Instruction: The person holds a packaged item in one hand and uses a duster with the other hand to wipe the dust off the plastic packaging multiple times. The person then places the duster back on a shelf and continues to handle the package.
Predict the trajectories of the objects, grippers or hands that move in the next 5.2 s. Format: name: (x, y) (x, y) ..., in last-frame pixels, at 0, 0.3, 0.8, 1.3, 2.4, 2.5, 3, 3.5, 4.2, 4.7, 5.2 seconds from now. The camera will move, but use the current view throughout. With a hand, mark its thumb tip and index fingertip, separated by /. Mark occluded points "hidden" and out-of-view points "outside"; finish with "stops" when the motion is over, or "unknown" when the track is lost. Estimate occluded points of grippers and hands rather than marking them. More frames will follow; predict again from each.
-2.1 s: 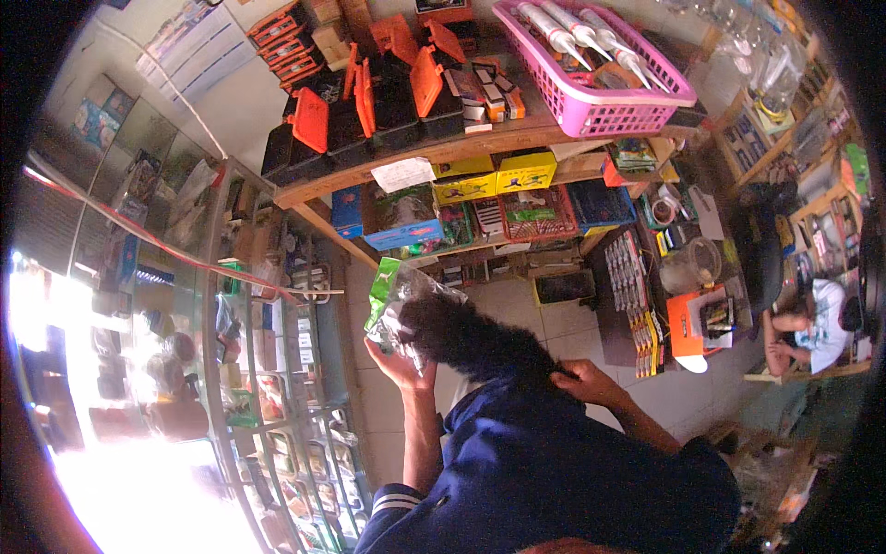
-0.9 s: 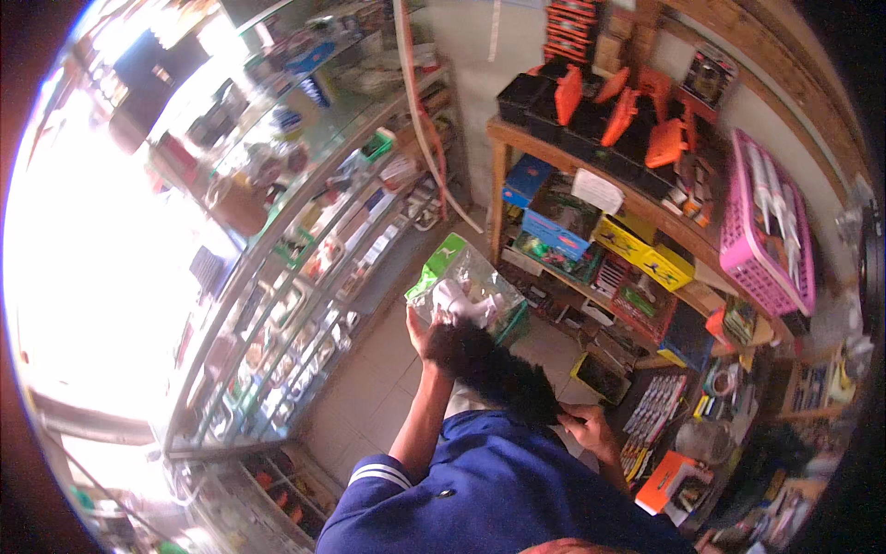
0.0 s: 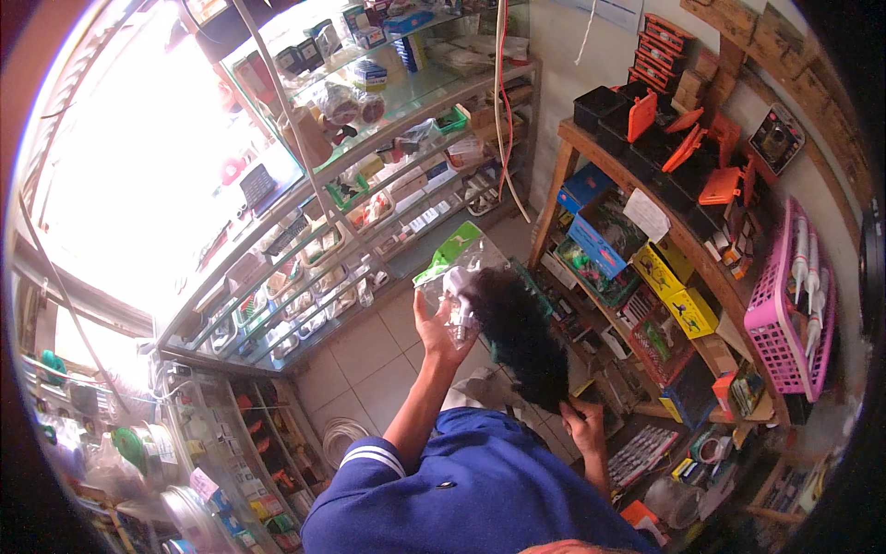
black feather duster: (521, 337) (548, 335) (499, 364) (504, 347) (545, 343) (522, 356) (529, 345) (579, 321) (515, 349) (535, 335) (525, 360)
clear packet of white faucet with green header: (464, 277) (480, 283) (472, 277) (459, 271) (496, 251) (502, 251) (511, 251) (494, 257) (505, 255) (476, 269) (485, 295)
left hand: (416, 292)/(463, 274) (436, 286)/(480, 272) (417, 287)/(461, 266) (407, 281)/(451, 264) (444, 252)/(490, 237) (444, 252)/(490, 238) (453, 252)/(498, 248) (442, 253)/(488, 246) (450, 257)/(493, 250) (429, 276)/(477, 263) (432, 307)/(474, 296)
right hand: (564, 406)/(560, 407) (577, 409)/(571, 411) (570, 408)/(561, 397) (571, 396)/(566, 385) (581, 415)/(576, 415) (580, 413)/(576, 423) (580, 405)/(580, 413) (589, 400)/(587, 406) (576, 404)/(579, 414) (575, 404)/(574, 406) (578, 420)/(576, 418)

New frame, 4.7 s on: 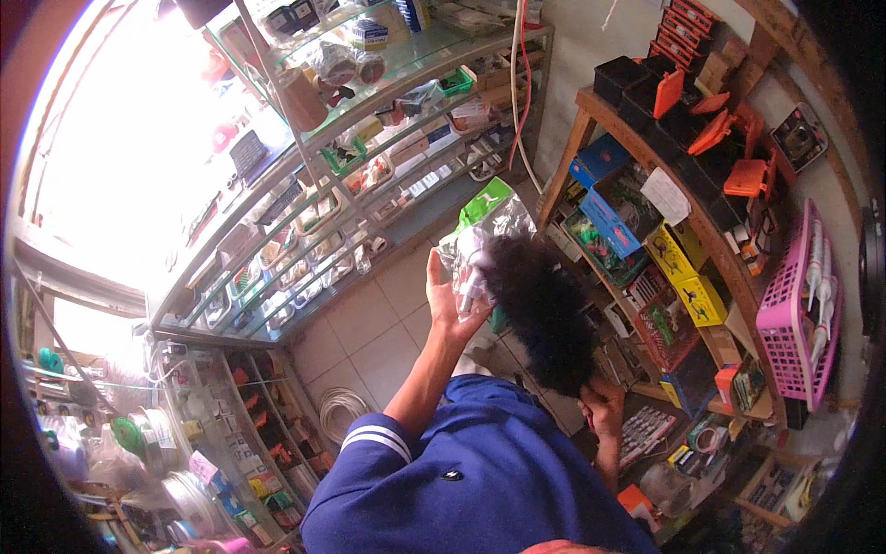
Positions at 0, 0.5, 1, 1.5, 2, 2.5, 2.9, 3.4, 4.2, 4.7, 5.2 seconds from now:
black feather duster: (543, 314) (531, 340) (520, 349) (545, 298) (520, 332) (534, 353) (590, 312) (575, 316) (565, 310) (562, 335) (563, 338)
clear packet of white faucet with green header: (483, 244) (493, 273) (512, 256) (483, 229) (487, 256) (516, 260) (522, 274) (529, 316) (517, 372) (529, 397) (527, 389)
left hand: (432, 250)/(485, 237) (434, 285)/(481, 274) (448, 259)/(501, 247) (427, 237)/(476, 223) (424, 265)/(479, 250) (455, 261)/(501, 248) (479, 273)/(496, 254) (536, 328)/(519, 285) (534, 369)/(530, 367) (542, 386)/(530, 391) (516, 386)/(524, 370)
right hand: (581, 390)/(580, 392) (583, 405)/(581, 403) (585, 402)/(582, 408) (585, 375)/(582, 372) (577, 394)/(575, 389) (603, 399)/(599, 402) (617, 389)/(616, 400) (608, 385)/(610, 397) (631, 368)/(636, 356) (625, 392)/(629, 381) (622, 392)/(635, 393)

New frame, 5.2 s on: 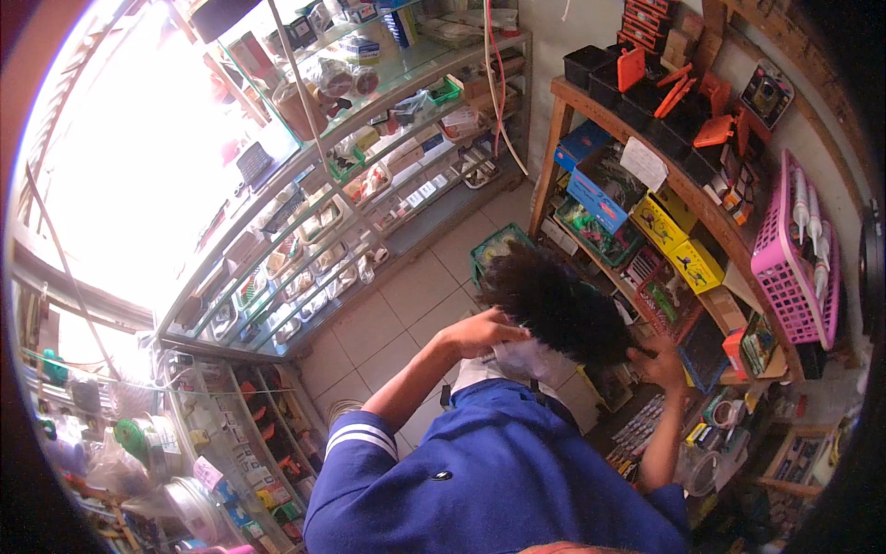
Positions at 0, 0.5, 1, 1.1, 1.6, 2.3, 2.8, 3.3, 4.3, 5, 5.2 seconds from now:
black feather duster: (561, 307) (551, 298) (553, 292) (535, 294) (557, 289) (543, 282) (581, 277) (559, 329) (588, 289) (572, 326) (576, 319)
clear packet of white faucet with green header: (530, 357) (522, 354) (522, 350) (536, 363) (530, 352) (548, 359) (476, 275) (485, 267) (494, 281) stops
left hand: (519, 353)/(525, 339) (527, 338)/(521, 342) (516, 343)/(524, 335) (530, 349)/(544, 337) (529, 346)/(535, 339) (539, 327)/(541, 338) (444, 261)/(465, 236) (454, 256)/(483, 232) (454, 261)/(490, 240) (470, 268)/(496, 247) (460, 270)/(500, 248)
right hand: (627, 354)/(641, 355) (625, 341)/(628, 331) (626, 336)/(634, 327) (620, 333)/(629, 324) (630, 331)/(639, 324) (621, 329)/(629, 323) (643, 340)/(649, 347) (640, 363)/(639, 349) (648, 358)/(647, 348) stops

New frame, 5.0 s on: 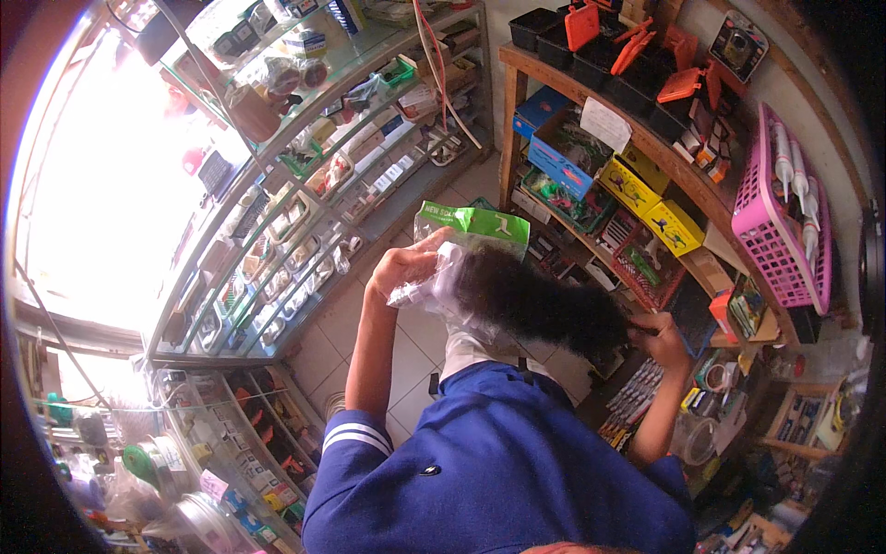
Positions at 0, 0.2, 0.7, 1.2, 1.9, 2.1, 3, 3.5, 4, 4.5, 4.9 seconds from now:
black feather duster: (543, 302) (547, 294) (538, 301) (524, 280) (510, 345) (510, 333) (517, 309) (524, 284) (519, 268) (487, 269) (447, 297)
clear packet of white faucet with green header: (454, 266) (450, 267) (448, 288) (473, 324) (481, 288) (481, 284) (490, 303) (455, 314) (452, 299) (393, 240) (405, 229)
left hand: (422, 254)/(450, 228) (410, 258)/(451, 229) (405, 229)/(466, 250) (423, 253)/(479, 287) (420, 248)/(479, 263) (421, 246)/(480, 262) (434, 252)/(487, 265) (444, 272)/(460, 282) (432, 270)/(446, 266) (362, 242)/(395, 220) (359, 255)/(396, 221)
right hand: (630, 333)/(627, 316) (630, 332)/(625, 315) (624, 334)/(621, 317) (607, 328)/(604, 312) (600, 344)/(593, 332) (602, 340)/(597, 328) (602, 332)/(601, 320) (597, 326)/(600, 318) (593, 312)/(592, 304) (547, 331)/(552, 338) (523, 337)/(525, 343)

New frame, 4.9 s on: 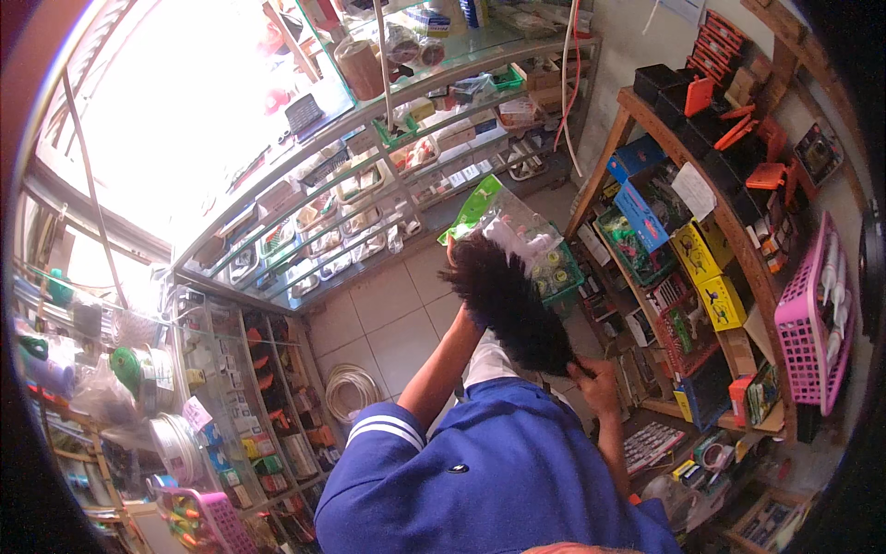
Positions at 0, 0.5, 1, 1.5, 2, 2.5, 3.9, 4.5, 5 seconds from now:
black feather duster: (512, 305) (519, 304) (633, 279) (628, 269) (579, 299) (507, 346) (620, 346) (600, 378) (621, 377)
clear packet of white faucet with green header: (501, 229) (527, 250) (515, 272) (555, 315) (563, 312) (571, 309) (580, 269) (595, 316) (627, 314)
left hand: (449, 238)/(494, 218) (478, 271)/(516, 251) (468, 272)/(517, 257) (524, 312)/(546, 302) (524, 328)/(550, 330) (523, 296)/(557, 300) (539, 254)/(588, 257) (573, 298)/(604, 319) (614, 289)/(635, 310)
right hand: (571, 363)/(570, 370) (567, 366)/(572, 376) (578, 351)/(588, 346) (581, 346)/(584, 341) (577, 354)/(592, 345) (560, 408)/(566, 398) (612, 421)/(610, 424) (601, 447)/(594, 454) (602, 446)/(593, 450)

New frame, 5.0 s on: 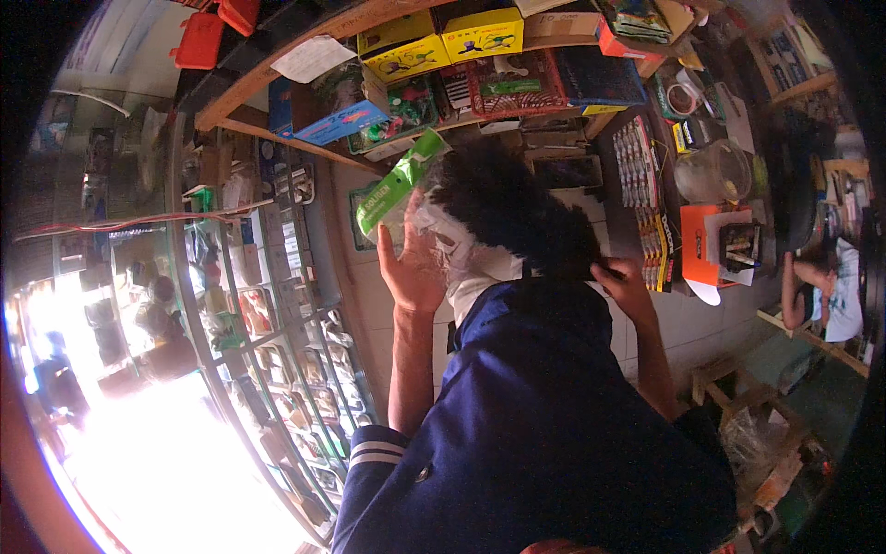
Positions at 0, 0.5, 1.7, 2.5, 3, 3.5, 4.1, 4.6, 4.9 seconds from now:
black feather duster: (518, 211) (528, 192) (470, 225) (507, 225) (512, 243) (530, 204) (547, 229) (524, 227) (504, 224)
clear packet of white faucet with green header: (422, 211) (453, 220) (476, 168) (397, 188) (421, 178) (438, 203) (513, 289) (521, 290) (500, 281)
left hand: (382, 226)/(424, 194) (412, 222)/(453, 190) (406, 236)/(436, 196) (346, 241)/(397, 190) (362, 232)/(418, 187) (379, 234)/(437, 190) (449, 248)/(488, 256) (492, 253)/(511, 260) (455, 238)/(486, 243)
right hand: (591, 268)/(593, 274) (603, 255)/(608, 264) (564, 281)/(566, 282) (591, 281)/(589, 280) (601, 280)/(600, 282) (612, 261)/(614, 268) (637, 256)/(647, 259) (618, 253)/(631, 250) (595, 245)/(611, 246)

